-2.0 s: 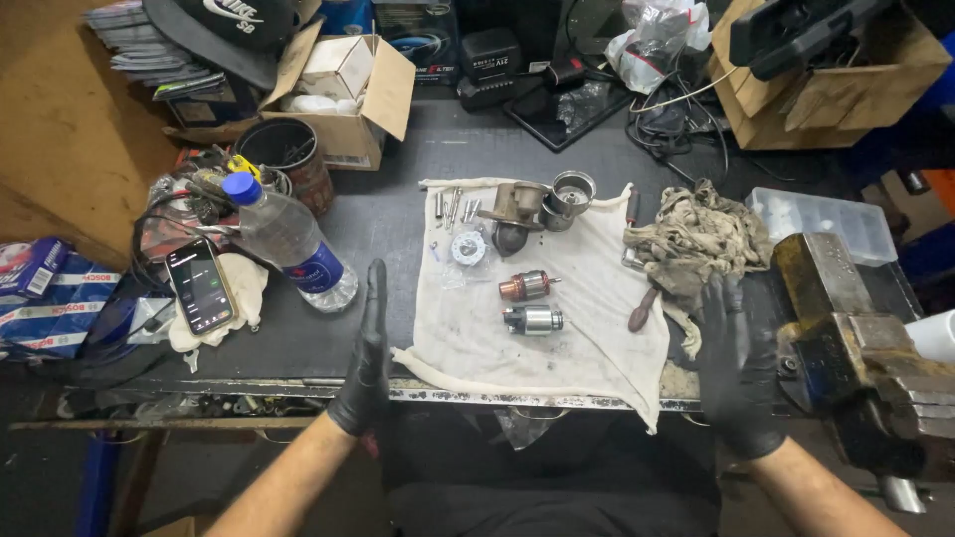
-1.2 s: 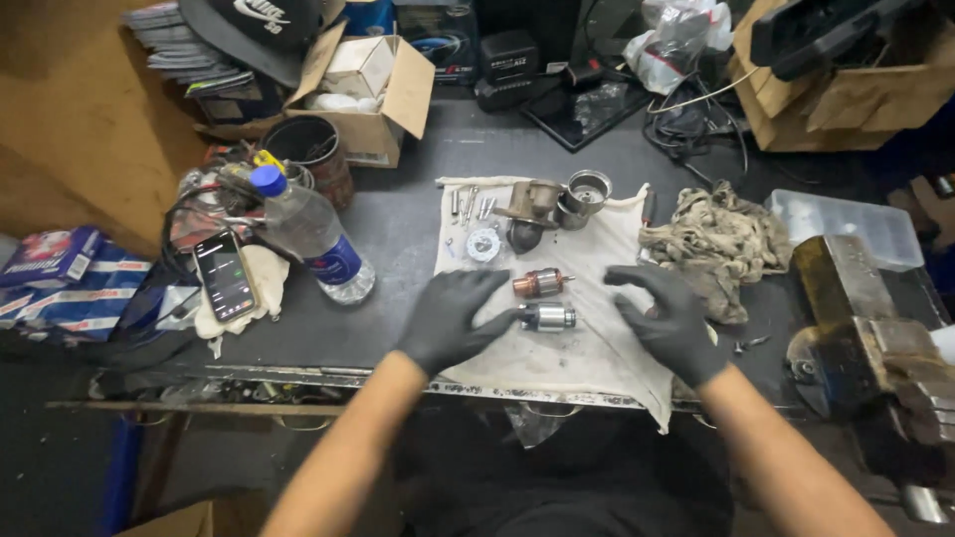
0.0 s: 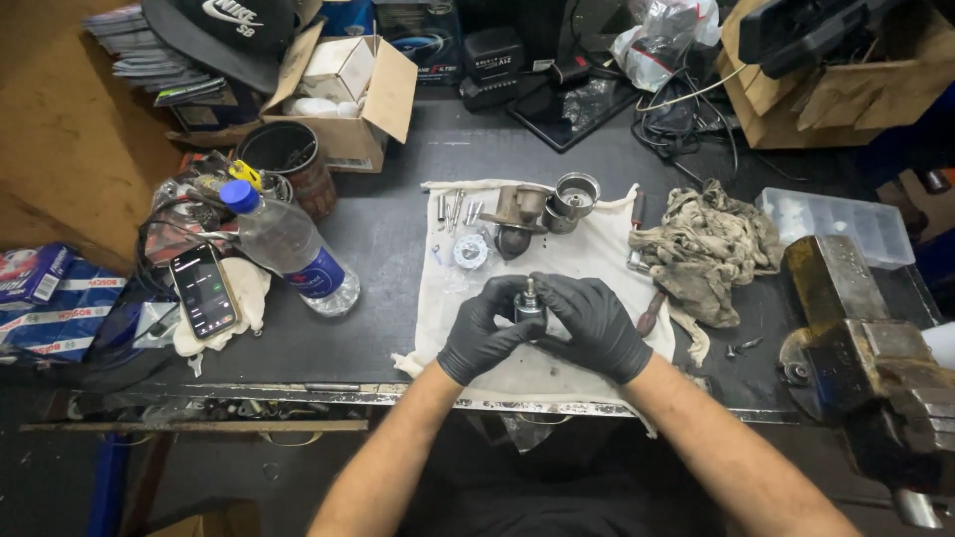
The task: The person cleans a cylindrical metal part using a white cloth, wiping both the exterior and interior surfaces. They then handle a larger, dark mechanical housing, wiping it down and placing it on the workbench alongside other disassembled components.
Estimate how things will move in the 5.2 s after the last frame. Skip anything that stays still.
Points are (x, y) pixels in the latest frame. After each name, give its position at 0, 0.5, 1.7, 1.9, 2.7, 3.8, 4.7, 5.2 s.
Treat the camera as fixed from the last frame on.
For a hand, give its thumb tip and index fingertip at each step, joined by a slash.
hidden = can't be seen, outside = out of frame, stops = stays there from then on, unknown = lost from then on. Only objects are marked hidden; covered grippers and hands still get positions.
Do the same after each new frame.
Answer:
silver starter solenoid with black end: (528, 306) (531, 309) (526, 294) (458, 297) (444, 320) stops
copper and steel armature: (528, 290) (528, 290) (528, 290) (528, 290) (536, 284) (527, 284) (494, 264) (561, 307)
left hand: (548, 323)/(528, 276) (543, 322)/(528, 288) (537, 315)/(517, 275) (477, 306)/(460, 284) (546, 299)/(532, 270) (534, 299)/(527, 264) (502, 282)/(485, 247) (548, 320)/(560, 296)
right hand: (530, 336)/(533, 288) (527, 340)/(532, 287) (519, 343)/(533, 270) (548, 306)/(551, 272) (595, 286)/(571, 291) (612, 249)/(552, 289) (534, 326)/(529, 286) (674, 267)/(694, 243)

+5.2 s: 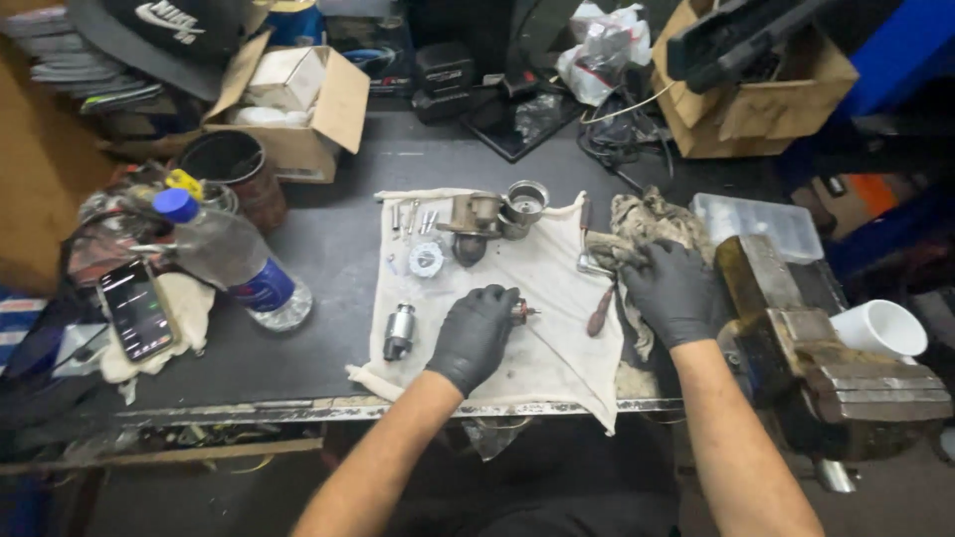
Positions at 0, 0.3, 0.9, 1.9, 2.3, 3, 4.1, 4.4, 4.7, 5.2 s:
dirty grey-beige rag: (654, 234) (685, 228) (673, 242) (672, 251) (660, 241) (619, 187) (449, 262) (486, 275) (437, 292) (232, 183)
screwdriver with reddish-brown handle: (606, 300) (606, 300) (606, 289) (630, 303) stops
left hand: (505, 325)/(516, 302) (533, 322)/(541, 286) (593, 302)/(584, 293) (455, 336)/(436, 309) (417, 335)/(373, 298) (424, 329)/(393, 296) (450, 270)/(437, 220) (495, 342)/(478, 250) (442, 337)/(422, 290) (330, 220)/(254, 182)
right hand: (621, 270)/(638, 247) (736, 212)/(750, 208) (638, 289)/(636, 259) (657, 308)/(677, 271) (672, 246)/(680, 211) (649, 145)/(655, 135) (560, 259)/(558, 241) (512, 299)/(505, 267) (484, 385)/(466, 332) (591, 280)/(593, 262)

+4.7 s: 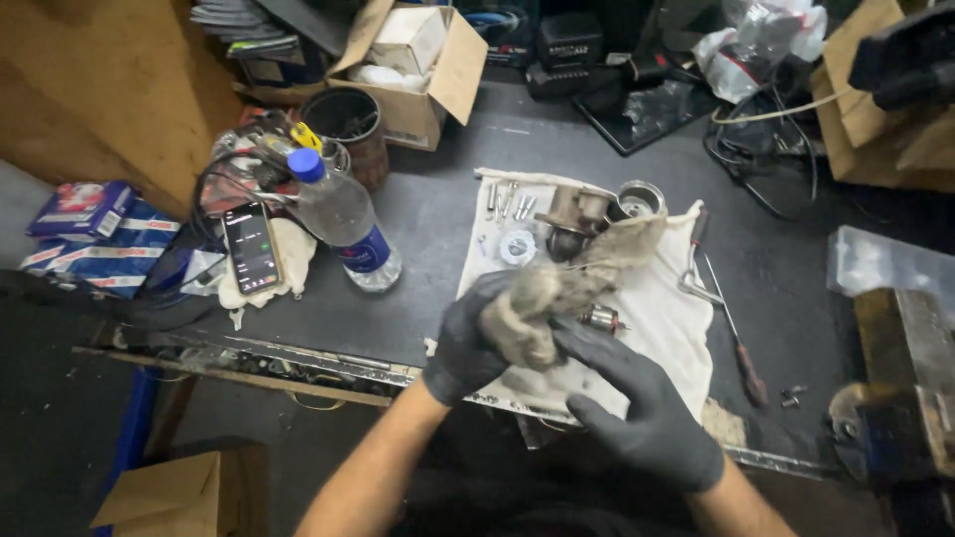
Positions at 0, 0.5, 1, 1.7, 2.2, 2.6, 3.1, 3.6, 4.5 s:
dirty grey-beige rag: (545, 298) (328, 203) (414, 168) (431, 223) stops
large dark flanged housing: (571, 219) (571, 219) (571, 219) (570, 224) (565, 213) (664, 276) (646, 284) stops
round metal end cap: (639, 203) (639, 203) (639, 203) (639, 203) (639, 203) (639, 203) (641, 202) (584, 170) (559, 208)
left hand: (531, 338)/(519, 286) (443, 201)/(381, 155) (449, 217)/(447, 130) (578, 226)/(578, 203) (571, 232)/(563, 199) (666, 291)/(676, 243) (645, 227)/(667, 168) (610, 196)/(599, 144) (576, 225)/(576, 186)
right hand: (569, 399)/(560, 340) (695, 302)/(702, 283) (695, 323)/(714, 317) (736, 368)/(750, 375) (736, 360)/(758, 367) (704, 324)/(730, 282) (687, 302)/(692, 283) (692, 290)/(692, 281) (722, 296)/(737, 289)

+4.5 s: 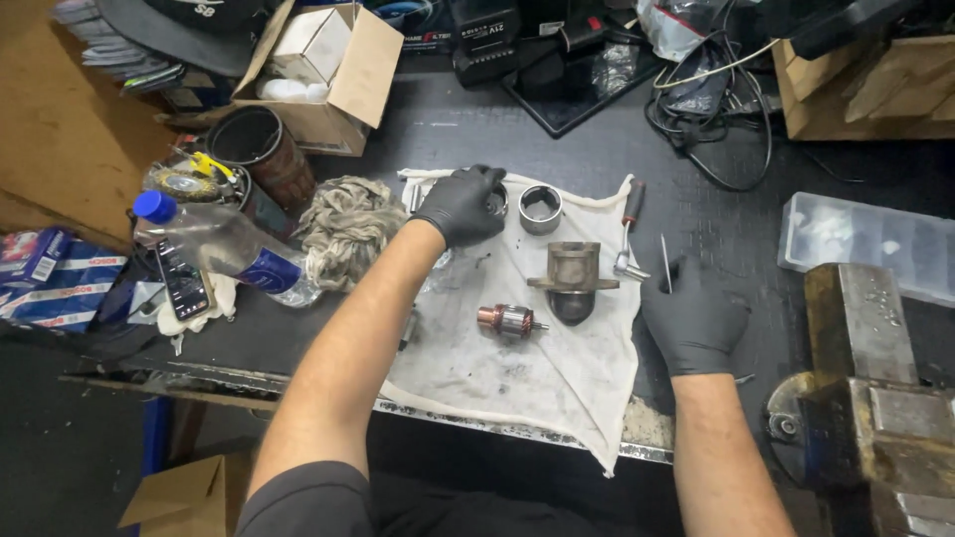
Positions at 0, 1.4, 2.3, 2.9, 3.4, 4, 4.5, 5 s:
round metal end cap: (491, 200) (466, 210) stops
hollow metal cylinder: (539, 209) (423, 325) (444, 354) stops
smartphone with lit screen: (182, 276) (182, 276) (182, 276) (182, 276) (182, 276) (208, 277) (169, 273) (133, 296)
small white cloth: (213, 298) (213, 298) (213, 298) (213, 298) (213, 298) (213, 298) (210, 279) (223, 363)
left hand: (503, 218)/(504, 176) (378, 313)/(431, 294) (309, 297)/(304, 256) (327, 310)/(318, 281) (299, 326)/(299, 319) (278, 293)/(263, 286) (214, 273)/(188, 286) (185, 314)/(108, 297)
right hand: (656, 284)/(675, 274) (665, 278)/(672, 284) (457, 372)/(457, 319) (461, 388)/(462, 330) (433, 384)/(438, 326) (199, 341)/(216, 322) (217, 282)/(233, 301) (291, 350)/(272, 354)

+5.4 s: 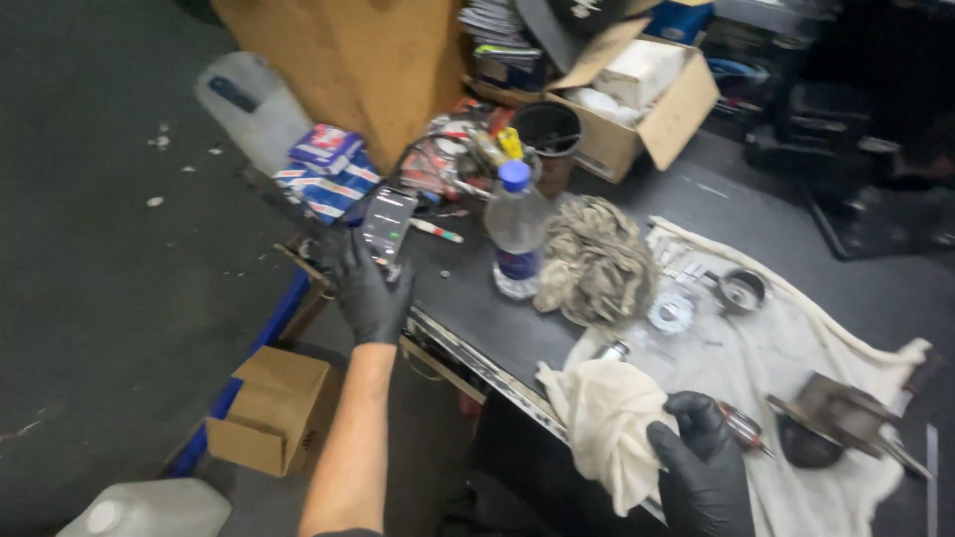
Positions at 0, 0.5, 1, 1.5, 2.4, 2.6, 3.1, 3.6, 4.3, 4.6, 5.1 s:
smartphone with lit screen: (386, 225) (469, 252) stops
small white cloth: (612, 425) outside outside outside outside outside outside outside outside (813, 535) (726, 465)
left hand: (409, 261)/(357, 229) (785, 508)/(768, 524) outside/(854, 526) (837, 505)/(839, 497) outside/(873, 530) outside/(798, 523) outside outside outside (729, 444)/(731, 440) (739, 456)/(753, 443)
right hand: (651, 430)/(672, 413) outside outside/(895, 522) (879, 474)/(871, 471) outside outside outside outside outside outside outside

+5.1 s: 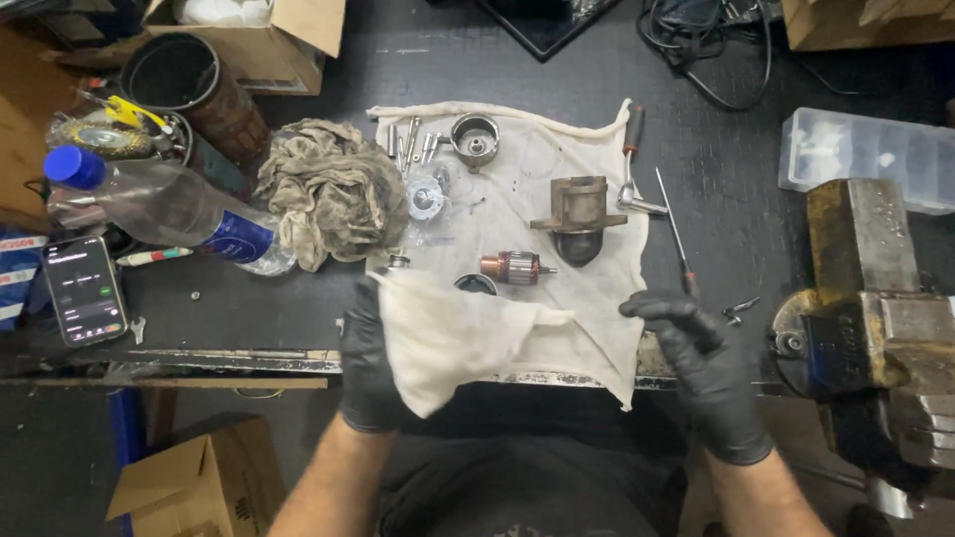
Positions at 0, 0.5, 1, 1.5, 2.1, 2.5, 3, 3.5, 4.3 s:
hollow metal cylinder: (475, 288) (472, 296) (496, 323) (531, 344) (539, 336) (527, 331) (539, 321) (531, 331) (567, 327)
small white cloth: (448, 336) (623, 344) (553, 353) (564, 351) (571, 358) (591, 379) (546, 361) (546, 362) (574, 358)
left hand: (458, 319)/(473, 296) (517, 330)/(478, 272) (527, 366)/(481, 290) (571, 380)/(529, 313) (564, 384)/(535, 305) (545, 385)/(495, 295) (525, 330)/(528, 315) (544, 348)/(529, 302) (564, 327)/(560, 287)
right hand: (662, 328)/(636, 315) (669, 336)/(671, 293) (572, 339)/(545, 313) (537, 319)/(521, 330) (560, 312)/(532, 346) (595, 341)/(553, 332) (553, 329)/(534, 337) (564, 323)/(538, 322) (600, 334)/(558, 328)

